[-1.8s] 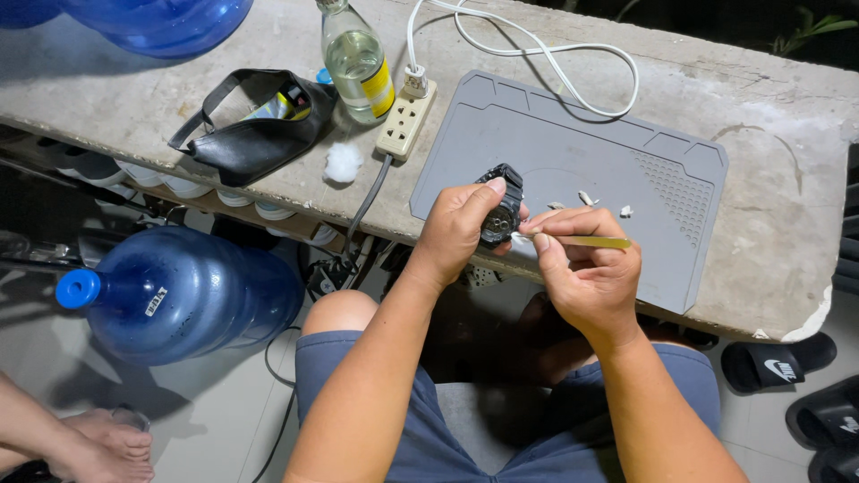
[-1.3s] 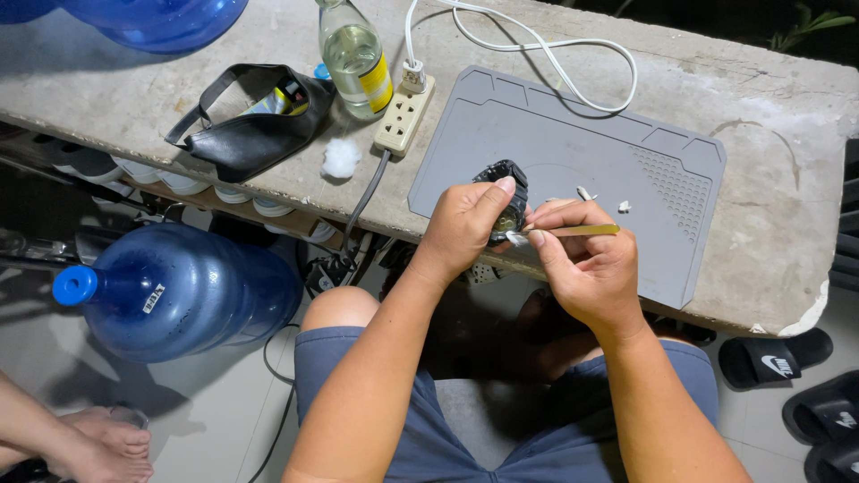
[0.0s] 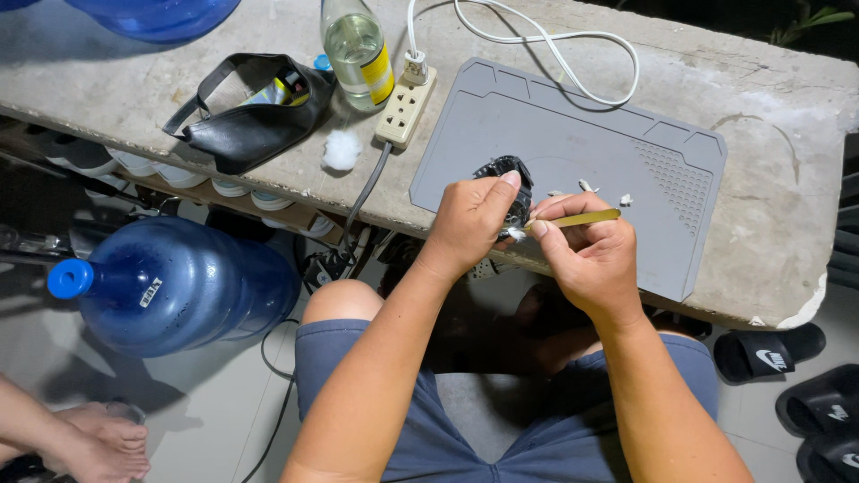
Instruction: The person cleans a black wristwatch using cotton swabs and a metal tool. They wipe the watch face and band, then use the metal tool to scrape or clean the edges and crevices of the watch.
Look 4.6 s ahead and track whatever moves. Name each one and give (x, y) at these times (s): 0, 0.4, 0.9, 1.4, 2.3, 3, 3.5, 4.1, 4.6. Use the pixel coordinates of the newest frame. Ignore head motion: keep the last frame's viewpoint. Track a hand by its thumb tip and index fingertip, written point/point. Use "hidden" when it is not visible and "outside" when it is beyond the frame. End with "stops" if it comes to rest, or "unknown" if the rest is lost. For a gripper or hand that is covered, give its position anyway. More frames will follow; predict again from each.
black wristwatch: (513, 195) (511, 195) (492, 173) (484, 197) (477, 187) (479, 189) (489, 185) stops
metal tweezers: (573, 220) (579, 218) (611, 202) (590, 206) (569, 218) (577, 214) (582, 198) (577, 208) (567, 207)
small cotton wad: (515, 233) (519, 238) (547, 202) (524, 201) (517, 190) (523, 194) (521, 187) (524, 201) (518, 199)
left hand: (513, 176)/(520, 219) (513, 168)/(523, 217) (466, 150)/(505, 141) (480, 171)/(497, 160) (507, 176)/(497, 163) (513, 178)/(504, 166) (483, 170)/(502, 158) stops
right hand: (536, 221)/(542, 222) (533, 224)/(542, 222) (573, 189)/(583, 198) (551, 193)/(561, 196) (536, 208)/(551, 198) (541, 204)/(553, 202) (552, 187)/(559, 189) (538, 198)/(549, 203) (534, 198)/(542, 201)

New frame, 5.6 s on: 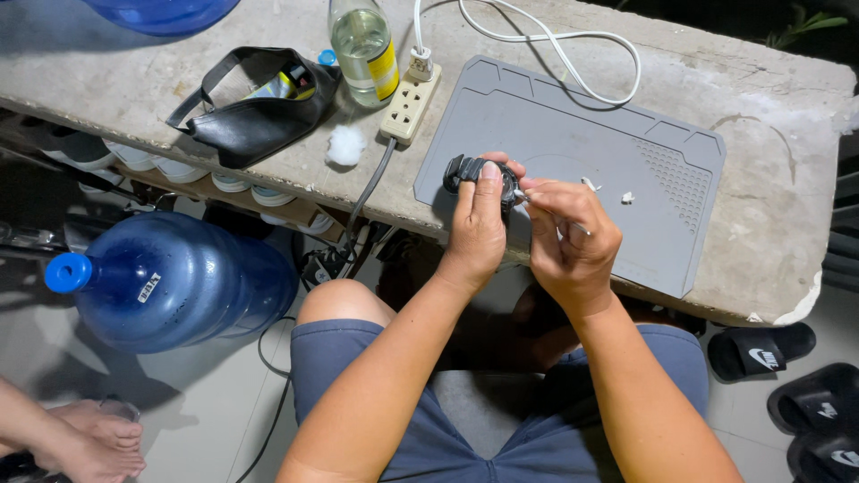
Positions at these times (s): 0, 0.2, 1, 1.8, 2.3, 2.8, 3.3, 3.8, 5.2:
black wristwatch: (489, 182) (486, 180) (489, 183) (489, 179) (500, 182) (501, 182) (504, 180) (500, 175) (510, 180)
metal tweezers: (558, 216) (553, 214) (571, 199) (572, 196) (600, 199) (596, 198) (596, 192) (605, 181) (590, 201)
small cotton wad: (519, 195) (513, 193) (522, 188) (522, 197) (545, 189) (547, 189) (544, 188) (532, 180) (538, 188)
left hand: (484, 168)/(500, 158) (476, 166)/(493, 157) (485, 168)/(499, 158) (495, 170)/(507, 161) (486, 161)/(517, 157) (489, 161)/(522, 159) (490, 155)/(529, 155) (489, 156)/(520, 150) (502, 169)/(521, 153)
right hand: (531, 195)/(532, 199) (523, 197)/(524, 198) (541, 188)/(546, 189) (541, 192)/(548, 195) (571, 190)/(575, 191) (566, 188)/(572, 189) (565, 185)/(571, 180) (574, 187)/(589, 174) (556, 194)/(565, 192)

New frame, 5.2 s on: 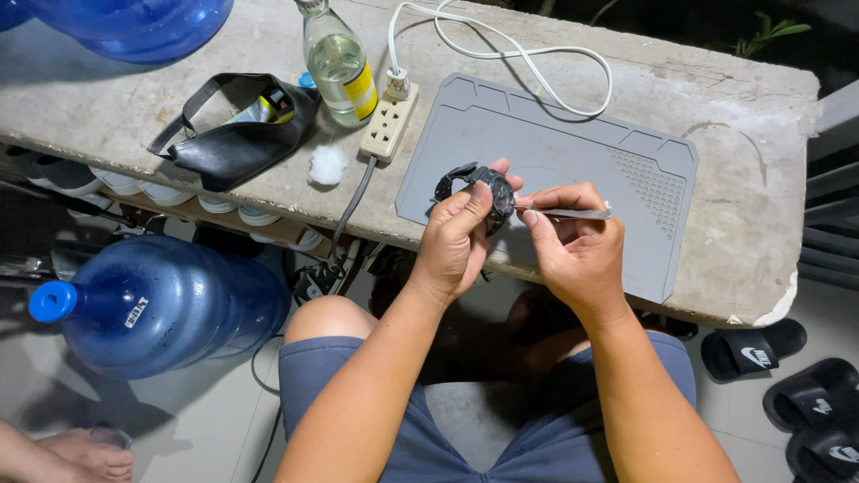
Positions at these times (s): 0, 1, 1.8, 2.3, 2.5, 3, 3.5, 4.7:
metal tweezers: (565, 213) (566, 215) (560, 217) (551, 222) (549, 223) (550, 224) (557, 218) (561, 218)
left hand: (480, 184)/(499, 168) (474, 181)/(499, 166) (470, 178)/(495, 163) (465, 174)/(493, 164) (463, 174)/(493, 164) (463, 174)/(493, 164) (466, 175)/(495, 165) (473, 180)/(499, 168)
right hand: (532, 207)/(540, 205) (527, 210)/(536, 206) (523, 209)/(535, 206) (517, 209)/(528, 209) (512, 210)/(525, 211) (512, 209)/(526, 209) (522, 208)/(531, 205) (525, 209)/(533, 207)

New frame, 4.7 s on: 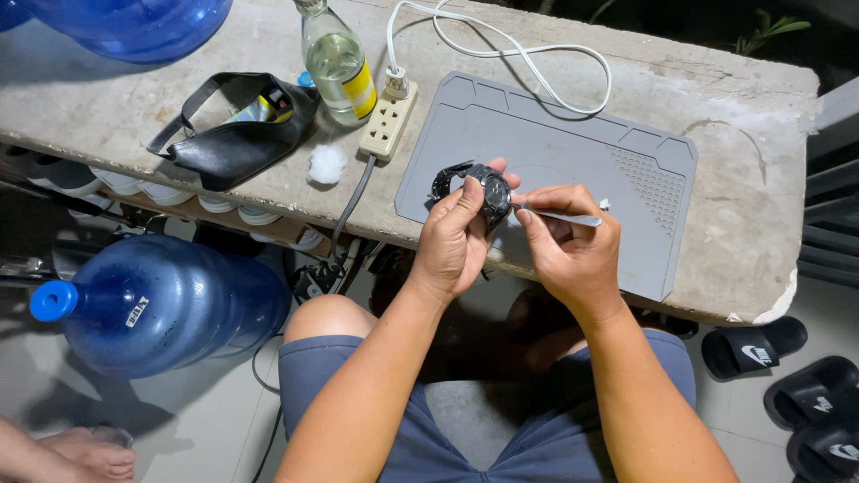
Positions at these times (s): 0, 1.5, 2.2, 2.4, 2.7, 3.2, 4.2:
small cotton wad: (514, 204) (521, 194) (523, 187) (522, 188) (524, 188) (524, 188) (517, 198)
left hand: (472, 179)/(498, 166) (481, 189)/(491, 157) (492, 194)/(489, 166) (491, 192)/(489, 166) (492, 193)/(490, 167) (493, 192)/(491, 166) (481, 187)/(494, 162)
right hand: (524, 207)/(532, 205) (531, 207)/(542, 194) (527, 199)/(535, 190) (528, 199)/(535, 189) (533, 199)/(541, 189) (534, 199)/(541, 188) (527, 203)/(532, 200)

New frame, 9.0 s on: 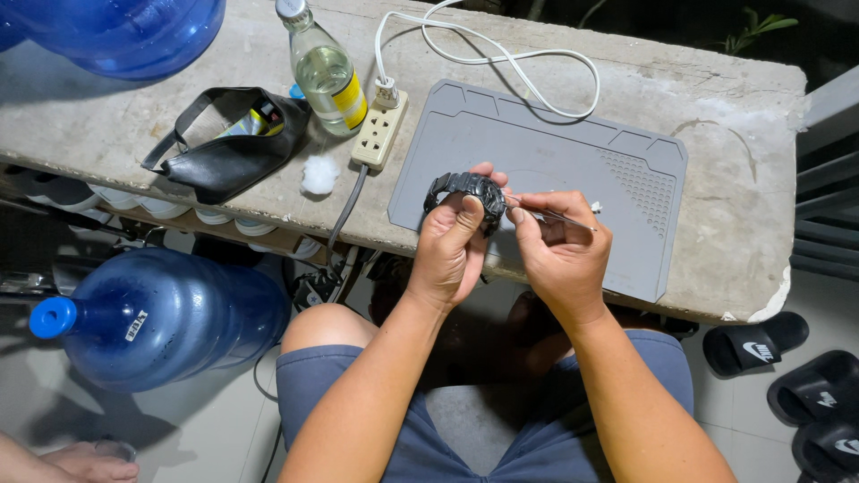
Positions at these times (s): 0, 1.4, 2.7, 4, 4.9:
metal tweezers: (556, 217) (565, 219) (558, 223) (568, 208) (569, 202)
left hand: (475, 197)/(489, 170) (458, 191)/(490, 169) (472, 195)/(493, 168) (448, 178)/(487, 161) (455, 183)/(493, 168)
right hand: (517, 207)/(525, 198) (525, 210)/(533, 203) (518, 214)/(523, 207) (538, 202)/(544, 190) (536, 196)/(541, 191)

